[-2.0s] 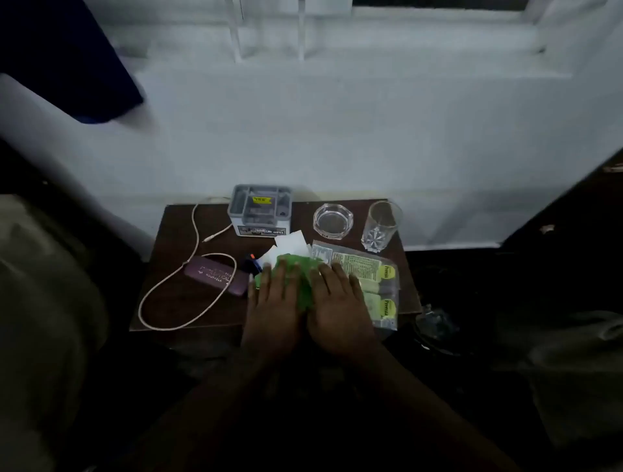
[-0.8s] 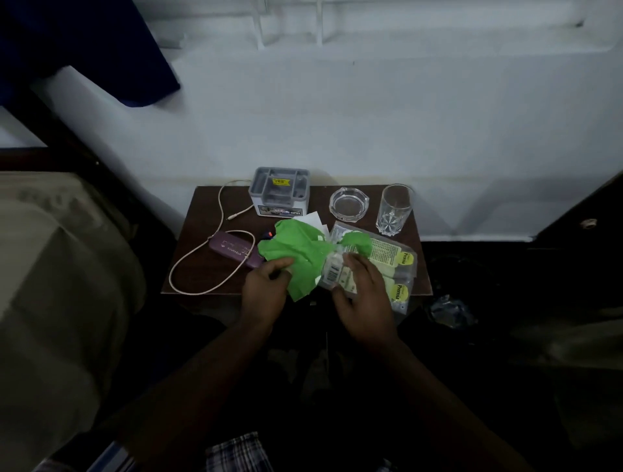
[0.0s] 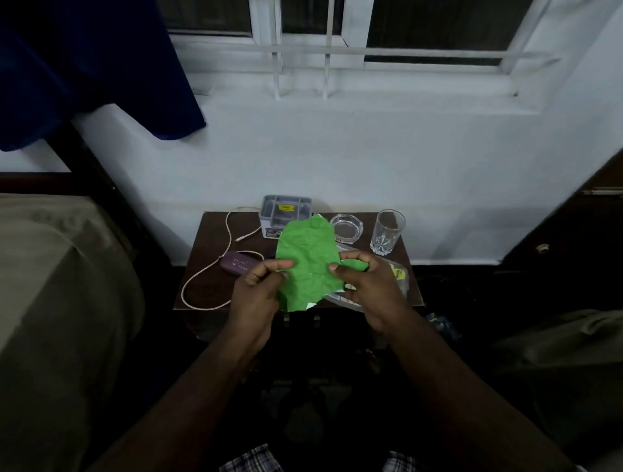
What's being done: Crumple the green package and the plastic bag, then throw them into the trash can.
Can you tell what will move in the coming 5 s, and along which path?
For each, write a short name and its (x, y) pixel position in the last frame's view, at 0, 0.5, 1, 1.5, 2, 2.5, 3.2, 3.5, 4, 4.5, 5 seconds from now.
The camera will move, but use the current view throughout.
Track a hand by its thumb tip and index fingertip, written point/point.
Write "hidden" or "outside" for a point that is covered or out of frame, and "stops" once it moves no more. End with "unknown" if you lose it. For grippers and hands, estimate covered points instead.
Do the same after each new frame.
green package: (310, 263) (310, 251) (311, 269) (314, 274) (317, 278) (319, 270) (304, 284) (299, 292) (306, 304) (318, 294) (319, 289)
clear plastic bag with yellow labels: (387, 275) (387, 275) (387, 275) (387, 275) (387, 275) (387, 275) (387, 275) (366, 277) (367, 281) (377, 276) (348, 252)
left hand: (285, 274)/(293, 265) (291, 262)/(297, 246) (302, 273)/(306, 258) (303, 272)/(306, 261) (314, 280)/(312, 265) (315, 274)/(318, 272) (312, 270)/(315, 267) (296, 274)/(298, 275) (304, 288)/(308, 289) (315, 274)/(322, 277) (315, 267)/(324, 276)
right hand: (330, 269)/(335, 259) (340, 243)/(338, 231) (321, 255)/(321, 243) (319, 263)/(326, 245) (315, 259)/(306, 254) (320, 252)/(323, 235) (293, 292)/(309, 266) (337, 287)/(341, 280) (357, 297)/(358, 298) (384, 288)/(375, 282) (365, 266)/(358, 282)

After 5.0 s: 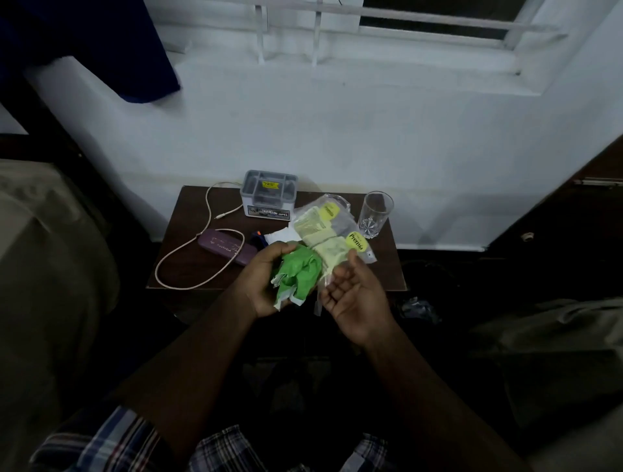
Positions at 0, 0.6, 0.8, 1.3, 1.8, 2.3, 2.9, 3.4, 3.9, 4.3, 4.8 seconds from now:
green package: (298, 273) (286, 278) (282, 276) (288, 287) (283, 289) (360, 250) (461, 264) (468, 289) (442, 299) (432, 299) (419, 300)
clear plastic bag with yellow labels: (331, 236) (313, 227) (317, 235) (278, 242) (290, 248) (361, 234) (460, 243) (460, 275) (438, 286) (431, 283) (429, 296)
left hand: (295, 250)/(304, 259) (295, 246)/(309, 255) (295, 246)/(303, 254) (292, 251)/(297, 244) (289, 231)/(300, 232) (352, 217)/(370, 232) (436, 224)/(442, 233) (447, 264)/(440, 265) (443, 289)/(443, 295) (440, 286)/(429, 274) (388, 242)/(379, 229)
right hand: (347, 251)/(338, 267) (308, 271)/(312, 277) (345, 232)/(325, 241) (291, 251)/(289, 232) (278, 257)/(288, 226) (369, 257)/(375, 219) (469, 263)/(476, 236) (472, 298)/(480, 276) (438, 300)/(451, 288) (430, 298)/(448, 291) (385, 258)/(400, 240)

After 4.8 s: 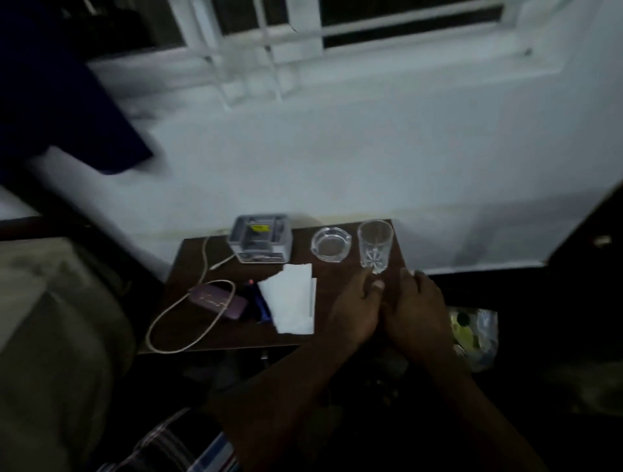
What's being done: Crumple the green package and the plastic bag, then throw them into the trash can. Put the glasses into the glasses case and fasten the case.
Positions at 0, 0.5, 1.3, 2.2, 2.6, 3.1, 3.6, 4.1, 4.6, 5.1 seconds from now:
purple glasses case: (218, 301) (218, 301) (215, 299) (220, 327) (214, 321) (220, 338) (215, 343) (233, 332) (205, 326) (212, 320)
left hand: (381, 284)/(373, 268) (201, 333)/(203, 315) (215, 332)/(227, 323) (181, 320)/(203, 313) (180, 342)/(196, 328) (193, 331)/(200, 330) (198, 332)/(201, 330) (188, 336)/(203, 330) (175, 342)/(167, 318) (167, 325)/(179, 318)
right hand: (384, 302)/(405, 276) (238, 337)/(249, 286) (217, 313)/(228, 290) (227, 348)/(234, 333) (211, 343)/(241, 290) (203, 345)/(211, 332) (197, 341)/(204, 323) (234, 309)/(232, 303) (251, 327)/(257, 320) (250, 318)/(254, 320)

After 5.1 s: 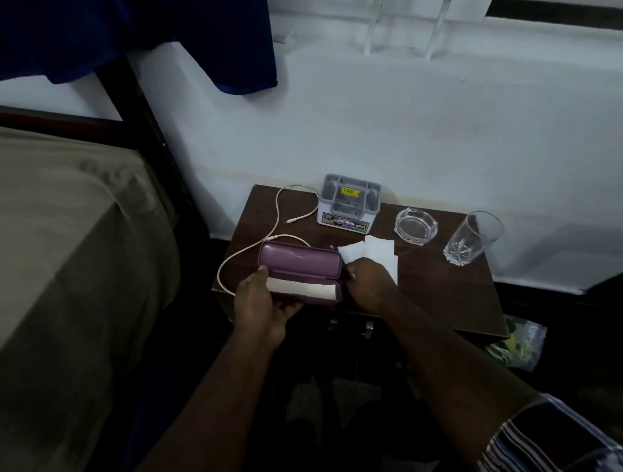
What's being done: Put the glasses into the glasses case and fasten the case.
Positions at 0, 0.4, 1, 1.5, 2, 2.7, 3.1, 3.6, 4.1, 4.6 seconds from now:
purple glasses case: (300, 273) (304, 266) (322, 280) (312, 264) (333, 275) (334, 275) (336, 281) (322, 279) (320, 273) (320, 288)
blue-framed glasses: (344, 268) (362, 264) (379, 248) (389, 253) (324, 276) (318, 284) (318, 282) hidden hidden hidden
left hand: (269, 268)/(278, 265) (284, 267)/(289, 260) (307, 276)/(324, 277) (312, 283)/(314, 272) (310, 276)/(332, 270) (310, 279)/(332, 277) (308, 278)/(329, 273) (327, 297)/(336, 270) (327, 291)/(331, 264) (320, 289)/(326, 287)
right hand: (342, 281)/(342, 284) (357, 271)/(361, 262) (379, 257)/(385, 238) (389, 265)/(399, 247) (337, 288)/(336, 269) (328, 300)/(326, 274) (353, 273)/(363, 260) (323, 297)/(329, 260) (319, 290)/(326, 260) (327, 304)/(332, 289)

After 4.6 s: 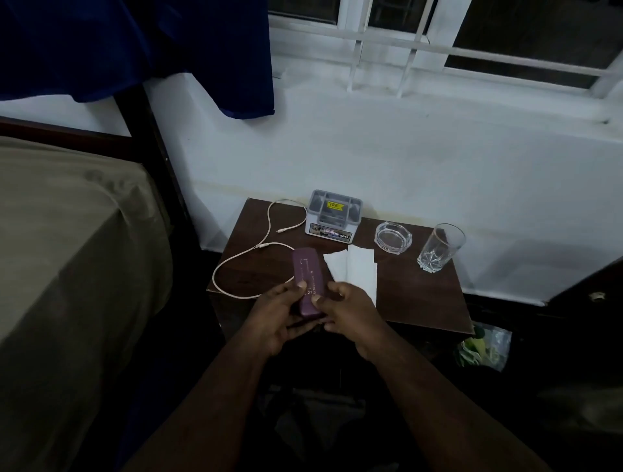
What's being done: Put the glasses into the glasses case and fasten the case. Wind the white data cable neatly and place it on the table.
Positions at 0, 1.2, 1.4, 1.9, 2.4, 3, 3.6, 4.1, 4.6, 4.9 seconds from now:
purple glasses case: (309, 279) (305, 255) (307, 264) stops
white data cable: (259, 245) (259, 245) (259, 245) (259, 245) (247, 245) (266, 250) (297, 257) (364, 252) (379, 234) (388, 252)
left hand: (308, 284)/(313, 282) (290, 276)/(282, 265) (283, 272)/(274, 260) (258, 252)/(251, 236) (244, 245)/(242, 243) (269, 254)/(266, 249) (320, 286)/(319, 265) (377, 260)/(391, 270) (391, 237)/(390, 237) (387, 214)/(391, 216)
right hand: (314, 296)/(318, 285) (314, 271)/(319, 263) (307, 266)/(307, 259) (288, 233)/(286, 232) (272, 226)/(266, 222) (300, 272)/(296, 254) (394, 328)/(388, 301) (406, 255)/(383, 265) (413, 222)/(398, 233) (410, 217)/(374, 236)

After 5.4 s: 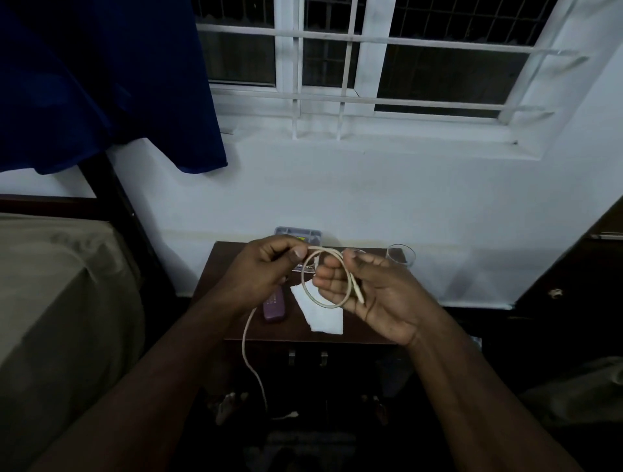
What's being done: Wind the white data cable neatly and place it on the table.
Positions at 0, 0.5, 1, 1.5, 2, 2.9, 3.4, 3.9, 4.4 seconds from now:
white data cable: (327, 275) (329, 295) (355, 283) (334, 267) (330, 279) (332, 289) (336, 262) (337, 278) (325, 289)
left hand: (303, 247)/(316, 253) (318, 255)/(329, 226) (338, 289)/(335, 299) (318, 250)/(330, 257) (324, 263)/(323, 265) (325, 275)/(321, 272) (316, 278)/(325, 292) (331, 303)/(342, 301) (336, 300)/(331, 289)
right hand: (340, 255)/(320, 267) (337, 251)/(328, 251) (359, 230)/(346, 235) (336, 229)/(328, 263) (322, 253)/(319, 279) (319, 251)/(318, 288) (346, 212)/(352, 248) (360, 207)/(361, 237) (314, 240)/(301, 274)

